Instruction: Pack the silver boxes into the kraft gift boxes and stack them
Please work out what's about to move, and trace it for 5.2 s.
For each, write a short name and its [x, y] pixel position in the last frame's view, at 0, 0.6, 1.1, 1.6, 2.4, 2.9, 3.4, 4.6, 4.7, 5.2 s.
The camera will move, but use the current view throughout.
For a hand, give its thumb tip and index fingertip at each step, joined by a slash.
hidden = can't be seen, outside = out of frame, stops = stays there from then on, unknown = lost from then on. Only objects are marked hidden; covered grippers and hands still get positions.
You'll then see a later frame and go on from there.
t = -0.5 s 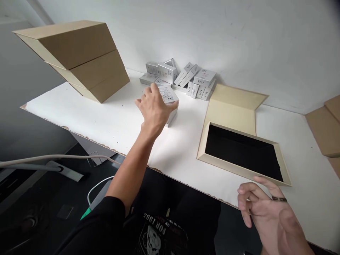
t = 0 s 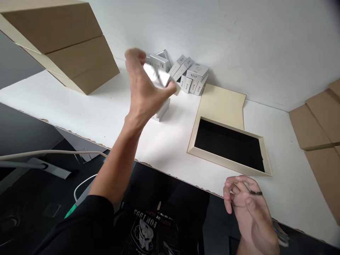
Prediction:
small silver box: [160, 78] [209, 146] [207, 145] [207, 145] hidden hidden hidden hidden hidden hidden
small silver box: [147, 102] [147, 102] [147, 102] [168, 99] [221, 152] [214, 149] [214, 143] stops
small silver box: [153, 111] [153, 111] [153, 111] [153, 111] [153, 111] [153, 111] [153, 111] [222, 143] [242, 154] [241, 156]
small silver box: [154, 116] [154, 116] [154, 116] [154, 116] [154, 116] [154, 116] [154, 116] [154, 116] [154, 116] [158, 107]
left hand: [170, 86]/[157, 59] [230, 164]/[216, 150] [221, 128]/[216, 118] [172, 107]/[157, 83] [217, 171]/[228, 155] [219, 166]/[221, 151] [215, 134]/[212, 125] [214, 159]/[220, 130] [233, 167]/[240, 134] [160, 120]/[147, 108]
right hand: [247, 193]/[235, 182] [262, 199]/[252, 191] [260, 188]/[267, 193] [251, 184]/[262, 192] [247, 192]/[255, 193] [246, 189]/[254, 192] [235, 171]/[245, 166] [235, 177]/[270, 173] [243, 179]/[284, 177] [235, 178]/[267, 176]

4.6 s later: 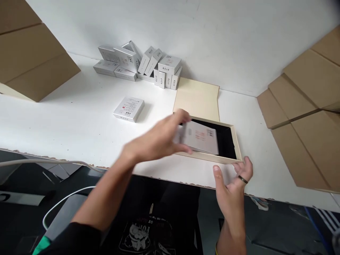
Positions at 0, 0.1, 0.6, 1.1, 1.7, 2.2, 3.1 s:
small silver box: [199, 137] [218, 145] [218, 147] [218, 147] [218, 147] [218, 147] hidden
small silver box: [129, 109] [129, 109] [131, 108] [139, 131] [172, 126] [170, 119] [214, 148]
left hand: [193, 155]/[194, 124] [211, 160]/[213, 126] [136, 123]/[119, 111] [140, 148]/[139, 123] [173, 133]/[179, 111] [172, 114]/[168, 110] [187, 161]/[196, 137]
right hand: [215, 167]/[245, 157] [222, 168]/[256, 159] [216, 169]/[242, 161] [213, 170]/[241, 163] [219, 172]/[244, 167] [220, 172]/[241, 168] [208, 165]/[205, 148]

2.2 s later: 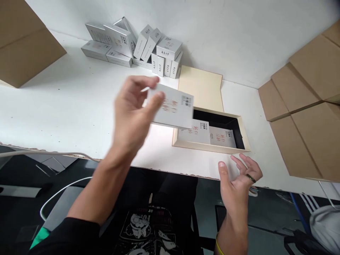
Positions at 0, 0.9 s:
small silver box: [171, 107] [215, 139]
left hand: [172, 102]/[167, 97] [186, 153]/[196, 128]
right hand: [219, 163]/[241, 159] [207, 156]/[204, 140]

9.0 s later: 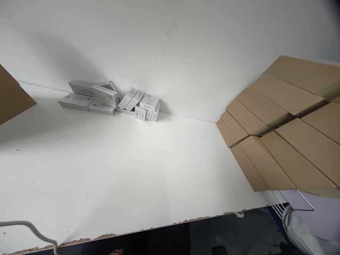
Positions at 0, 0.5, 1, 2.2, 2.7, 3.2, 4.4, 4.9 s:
kraft gift box: hidden hidden [184, 183] [198, 189] [185, 172] [196, 171] stops
bunch of four silver boxes: [146, 114] [146, 114] [146, 114] [146, 114] [146, 114] [146, 114] [154, 115] hidden
pair of silver boxes: [131, 99] [131, 99] [131, 99] [131, 99] [131, 99] [138, 100] [129, 101] [129, 101]

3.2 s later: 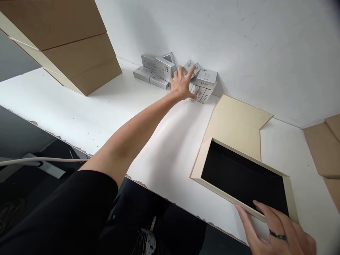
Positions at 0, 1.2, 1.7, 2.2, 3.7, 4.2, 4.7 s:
bunch of four silver boxes: [201, 94] [205, 90] hidden hidden [115, 99] stops
small silver box: [206, 78] [206, 78] [206, 78] [206, 78] [194, 109] [197, 116] [197, 116]
pair of silver boxes: [192, 70] [182, 71] [182, 71] [182, 71] [182, 71] [182, 71] [199, 90]
left hand: [194, 101]/[193, 68] [207, 98]/[194, 80] unknown
right hand: [237, 204]/[257, 203] [247, 200]/[258, 200] [247, 202]/[257, 202] [246, 201]/[257, 203] [246, 200]/[257, 203] stops

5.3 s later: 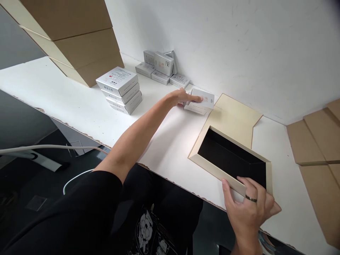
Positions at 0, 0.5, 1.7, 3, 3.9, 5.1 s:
small silver box: [195, 109] [200, 115] [168, 128] [166, 123] [164, 129] [167, 133]
pair of silver boxes: [202, 99] [206, 108] [172, 145] [169, 144] [170, 148] [171, 150]
small silver box: [180, 81] [180, 81] [180, 81] [180, 81] [175, 80] [162, 118]
left hand: [202, 102]/[190, 95] [204, 111]/[194, 95] [161, 157]/[168, 136] [168, 158]/[157, 141] [165, 165]/[160, 129] [168, 165]/[159, 131]
right hand: [231, 179]/[240, 180] [231, 179]/[240, 180] [194, 139]/[188, 127] [165, 129]/[168, 132] [173, 90]/[184, 78] [166, 116]/[174, 129]

